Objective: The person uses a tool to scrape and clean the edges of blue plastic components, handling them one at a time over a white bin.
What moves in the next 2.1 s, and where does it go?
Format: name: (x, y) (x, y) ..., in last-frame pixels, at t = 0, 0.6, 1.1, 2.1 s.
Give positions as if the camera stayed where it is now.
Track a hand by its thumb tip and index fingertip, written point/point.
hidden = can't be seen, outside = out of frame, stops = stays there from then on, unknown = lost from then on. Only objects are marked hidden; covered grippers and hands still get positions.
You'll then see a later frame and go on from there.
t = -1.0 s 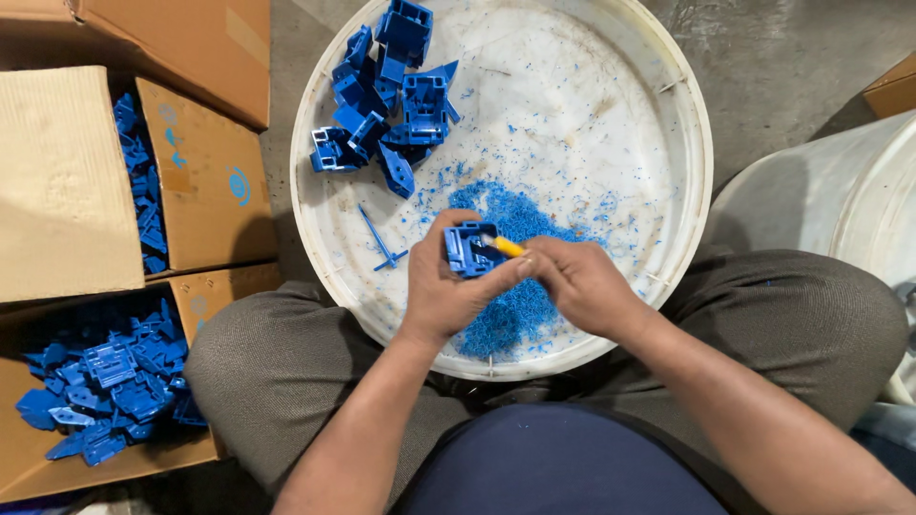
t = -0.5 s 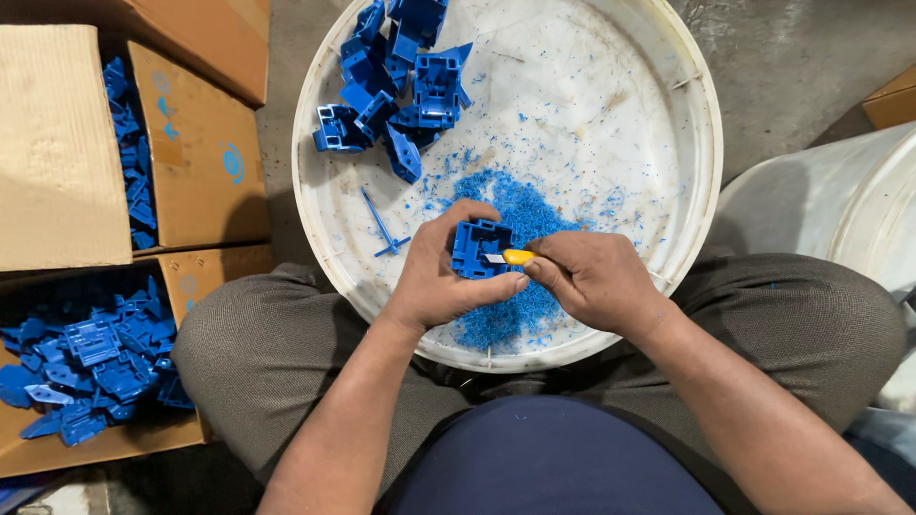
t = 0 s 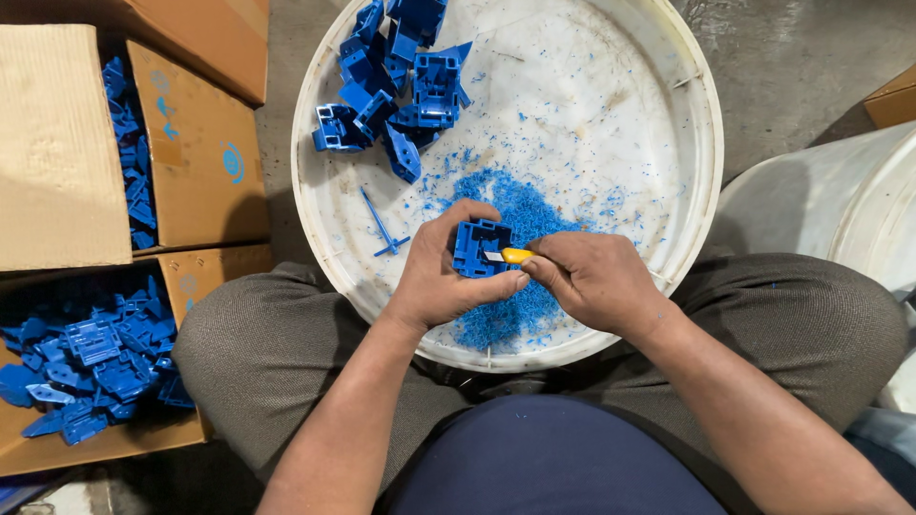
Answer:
left hand: (520, 284)/(502, 231) (509, 265)/(491, 218) (511, 268)/(497, 219) (534, 272)/(499, 228)
right hand: (524, 263)/(535, 266) (532, 250)/(538, 263) (528, 251)/(537, 261) (532, 258)/(519, 223)

